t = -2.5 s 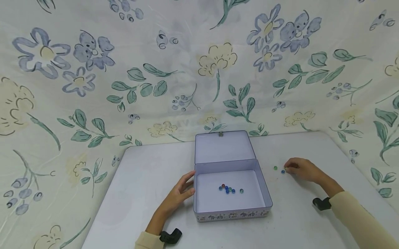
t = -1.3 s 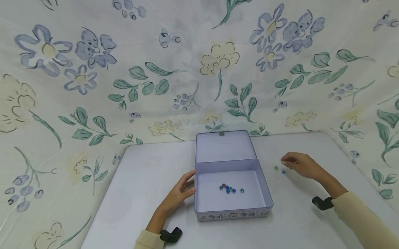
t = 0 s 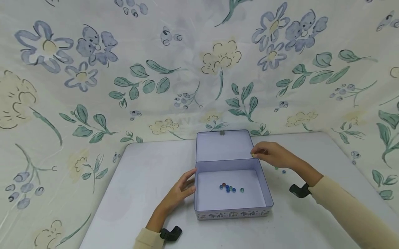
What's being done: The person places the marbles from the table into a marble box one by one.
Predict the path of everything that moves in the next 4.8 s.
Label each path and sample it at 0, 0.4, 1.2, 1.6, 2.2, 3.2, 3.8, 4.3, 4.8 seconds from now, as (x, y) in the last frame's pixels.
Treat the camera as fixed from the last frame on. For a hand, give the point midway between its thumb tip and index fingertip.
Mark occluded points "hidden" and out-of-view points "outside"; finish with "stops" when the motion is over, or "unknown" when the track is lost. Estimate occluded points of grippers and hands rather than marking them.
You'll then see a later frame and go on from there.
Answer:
yellow glass marble: (252, 154) (241, 156) (224, 159) (217, 164) (214, 171) (215, 177) hidden hidden hidden
right hand: (242, 155) (231, 156) (214, 160) (207, 165) (204, 171) (205, 178) (205, 180) (207, 182) (208, 182)

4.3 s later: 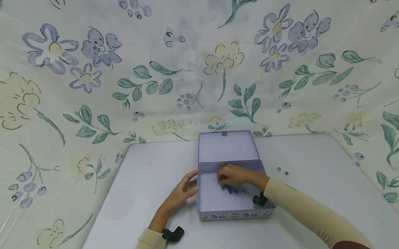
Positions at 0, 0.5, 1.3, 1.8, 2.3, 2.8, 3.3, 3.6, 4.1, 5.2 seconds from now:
right hand: (209, 183) (210, 183) (211, 184) (210, 184) (211, 184) (207, 183) (213, 168) (227, 162) (248, 159) (272, 166)

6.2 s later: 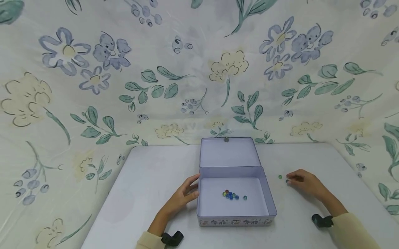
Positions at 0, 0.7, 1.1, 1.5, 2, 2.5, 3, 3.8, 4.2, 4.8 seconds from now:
blue glass marble: (287, 181) (287, 179) (288, 178) (288, 176) (290, 173) (284, 169) (275, 166) (255, 163) (245, 163) (233, 165)
right hand: (275, 178) (275, 180) (275, 177) (276, 176) (278, 172) (273, 168) (264, 165) (245, 163) (235, 163) (222, 164)

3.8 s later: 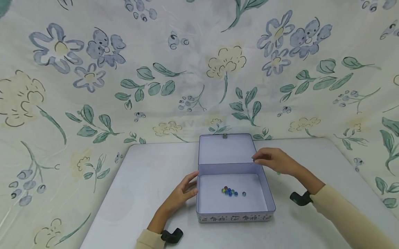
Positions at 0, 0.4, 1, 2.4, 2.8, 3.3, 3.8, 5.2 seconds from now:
blue glass marble: (254, 160) (243, 160) (232, 162) (219, 178) (219, 182) (221, 187) hidden (224, 191)
right hand: (243, 160) (233, 160) (221, 162) (208, 179) (209, 182) (211, 186) (211, 186) (210, 181)

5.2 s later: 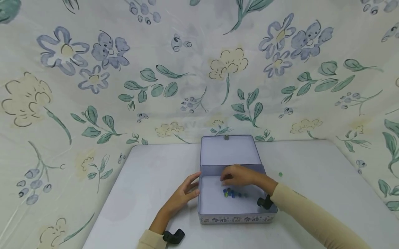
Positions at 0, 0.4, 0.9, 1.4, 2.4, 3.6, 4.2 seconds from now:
right hand: (212, 182) (215, 176) (230, 168) (246, 163) (269, 168) (268, 173) (268, 173)

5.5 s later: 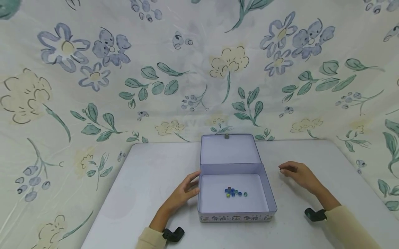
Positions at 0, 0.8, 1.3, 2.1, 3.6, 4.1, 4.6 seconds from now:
green glass marble: (281, 169) (277, 166) (271, 164) (251, 163) (218, 168) (216, 178) (217, 183)
right hand: (268, 169) (266, 166) (259, 163) (240, 163) (209, 169) (206, 178) (207, 184)

